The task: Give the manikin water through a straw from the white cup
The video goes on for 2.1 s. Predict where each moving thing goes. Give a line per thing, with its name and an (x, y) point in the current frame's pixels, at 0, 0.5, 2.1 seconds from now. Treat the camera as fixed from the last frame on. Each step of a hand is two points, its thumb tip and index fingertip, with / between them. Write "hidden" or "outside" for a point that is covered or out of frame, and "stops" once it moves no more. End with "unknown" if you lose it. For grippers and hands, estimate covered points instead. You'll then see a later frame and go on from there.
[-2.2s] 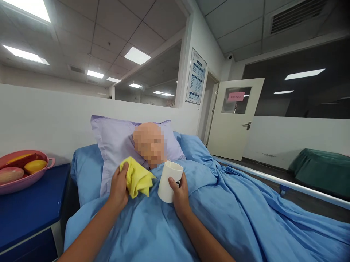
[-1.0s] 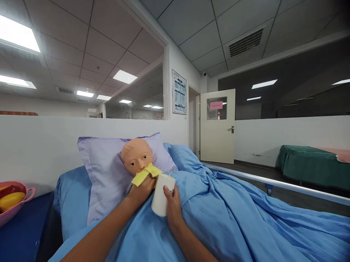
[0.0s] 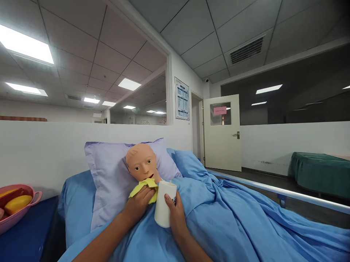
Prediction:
yellow cloth: (145, 188) (149, 182) outside
white cup: (165, 204) (166, 203) (105, 205)
left hand: (152, 195)/(159, 188) (154, 191)/(159, 184) outside
right hand: (166, 192)/(167, 188) (167, 192)/(168, 188) (86, 203)/(108, 190)

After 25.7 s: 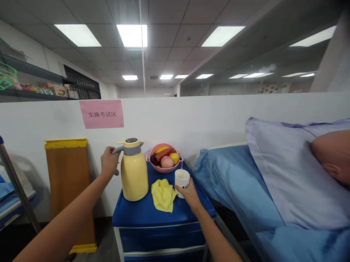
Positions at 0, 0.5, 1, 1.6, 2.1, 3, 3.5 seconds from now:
yellow thermos jug with grey handle: (134, 171) (140, 166) (149, 174) (154, 168) (154, 161) (153, 157) (154, 158)
left hand: (119, 151)/(117, 151) (141, 136)/(139, 136) (167, 147)/(164, 148) (178, 152)/(176, 154) (180, 151)/(178, 153) (183, 149)/(181, 151) (183, 150)/(181, 151)

